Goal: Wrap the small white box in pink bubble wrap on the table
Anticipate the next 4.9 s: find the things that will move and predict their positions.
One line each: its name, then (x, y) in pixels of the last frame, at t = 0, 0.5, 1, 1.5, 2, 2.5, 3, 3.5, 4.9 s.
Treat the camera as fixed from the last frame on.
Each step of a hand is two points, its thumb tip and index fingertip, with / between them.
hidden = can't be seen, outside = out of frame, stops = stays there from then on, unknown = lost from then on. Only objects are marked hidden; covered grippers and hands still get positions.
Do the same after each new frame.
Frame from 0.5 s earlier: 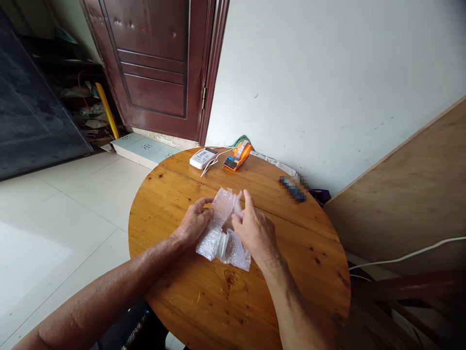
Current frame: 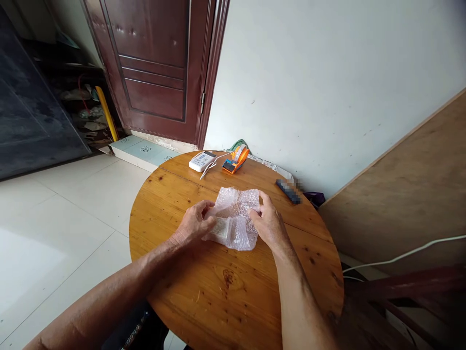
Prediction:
pink bubble wrap sheet: (234, 219) (233, 220) (231, 221) (226, 242) (227, 241) (226, 232) (220, 238) (231, 242) (222, 236)
small white box: (222, 229) (230, 230) (230, 230) (230, 230) (230, 229) (288, 241) (288, 241) (288, 241) (276, 238)
left hand: (213, 218)/(215, 208) (203, 203)/(204, 193) (208, 197)/(210, 190) (215, 227)/(222, 219) (225, 261)/(228, 208) (220, 273)/(234, 232) (215, 268)/(229, 233) (224, 273)/(233, 235) (261, 293)/(258, 249)
right hand: (251, 209)/(256, 190) (261, 206)/(269, 191) (239, 228)/(232, 218) (242, 242)/(242, 231) (230, 237)/(231, 223) (290, 243)/(300, 231) (211, 216)/(205, 220) (260, 252)/(259, 247) (270, 237)/(274, 223)

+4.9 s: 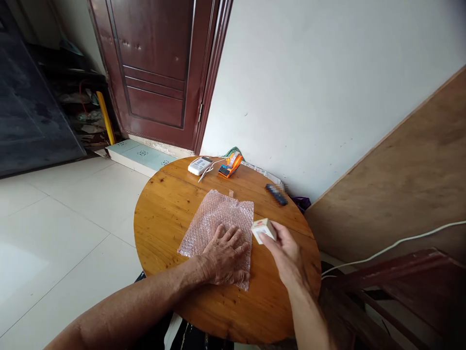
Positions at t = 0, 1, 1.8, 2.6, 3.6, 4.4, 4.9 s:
pink bubble wrap sheet: (218, 233) (222, 242) (221, 239) (221, 235) (232, 223) (228, 220) (227, 213)
small white box: (264, 230) (228, 226) (224, 228) (228, 229) (228, 229) (228, 229) hidden
left hand: (252, 279)/(249, 244) (217, 248)/(220, 216) (202, 227)/(212, 213) (203, 227)/(209, 216) (215, 231)/(215, 234) (216, 222)/(220, 221) (218, 220)/(225, 212)
right hand: (259, 231)/(262, 220) (224, 230)/(227, 214) (225, 234)/(229, 214) (258, 217)/(251, 210) (255, 225)/(249, 210) (239, 224)/(242, 218) (228, 230)/(222, 228)

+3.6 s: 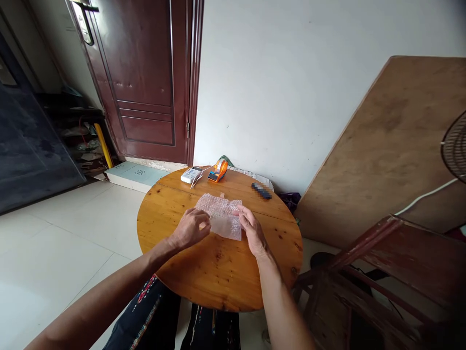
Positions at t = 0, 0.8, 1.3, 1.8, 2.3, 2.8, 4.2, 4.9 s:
pink bubble wrap sheet: (222, 217) (220, 216) (218, 209) (214, 212) (214, 211) (222, 210) (225, 216) (218, 211)
left hand: (208, 225)/(209, 229) (210, 219)/(213, 218) (212, 217)/(217, 211) (195, 216)/(196, 212) (203, 218)/(198, 219) (214, 216)/(213, 217) (220, 231)/(220, 223) (223, 231)/(223, 223)
right hand: (240, 215)/(236, 205) (230, 219)/(232, 214) (219, 222)/(214, 221) (218, 229)/(211, 223) (212, 231)/(211, 224) (218, 229)/(211, 214) (228, 220)/(235, 212) (224, 217)/(224, 213)

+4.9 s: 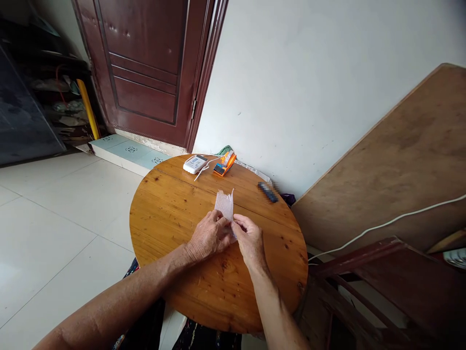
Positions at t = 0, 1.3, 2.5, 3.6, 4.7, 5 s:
pink bubble wrap sheet: (225, 212) (226, 216) (227, 221) (227, 219) (228, 215) (227, 214)
left hand: (230, 236)/(230, 226) (222, 230)/(226, 218) (224, 232)/(230, 223) (223, 233)/(231, 204) (224, 233)/(234, 221) (226, 233)/(232, 226)
right hand: (233, 221)/(231, 215) (240, 224)/(238, 216) (229, 209)/(227, 216) (234, 207)/(231, 212) (227, 204)/(229, 207) (229, 204)/(232, 208)

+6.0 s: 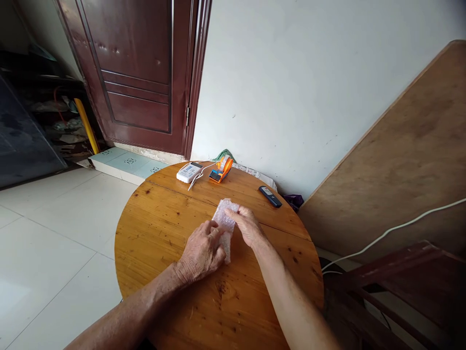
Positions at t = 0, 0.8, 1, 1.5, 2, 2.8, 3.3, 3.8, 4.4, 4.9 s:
pink bubble wrap sheet: (225, 225) (222, 235) (222, 239) (221, 242) (217, 252) (220, 243) (215, 250) stops
small white box: hidden hidden hidden hidden hidden (221, 245) (216, 253) (212, 251) stops
left hand: (218, 245)/(224, 231) (216, 243)/(214, 216) (215, 242)/(218, 218) (216, 239)/(221, 223) (211, 255)/(224, 233) (214, 244)/(213, 239) (210, 234)/(210, 235) (213, 234)/(210, 221) (216, 231)/(213, 222) (214, 234)/(211, 234)
right hand: (223, 209)/(222, 209) (226, 226)/(222, 224) (225, 236)/(220, 230) (223, 248)/(217, 238) (220, 262)/(213, 243) (217, 256)/(218, 230) (219, 254)/(213, 231) (211, 241)/(214, 223) (222, 229)/(220, 221) (218, 222)/(219, 216)

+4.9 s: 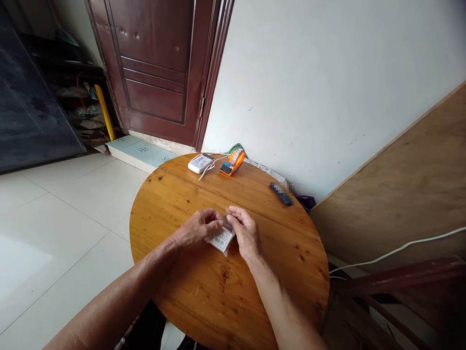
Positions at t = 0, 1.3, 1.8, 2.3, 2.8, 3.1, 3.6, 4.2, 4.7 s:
left hand: (224, 224)/(220, 224) (220, 226)/(221, 214) (222, 223)/(219, 214) (219, 226)/(219, 213) (218, 227)/(220, 212) (217, 225)/(219, 214) (217, 225)/(217, 211) (215, 220)/(217, 212) (218, 227)/(220, 220)
right hand: (227, 214)/(229, 208) (230, 220)/(230, 209) (228, 222)/(224, 215) (234, 226)/(226, 226) (228, 222)/(228, 208) (226, 223)/(229, 208) (233, 219)/(233, 207) (238, 214)/(236, 215) (222, 205)/(226, 214)

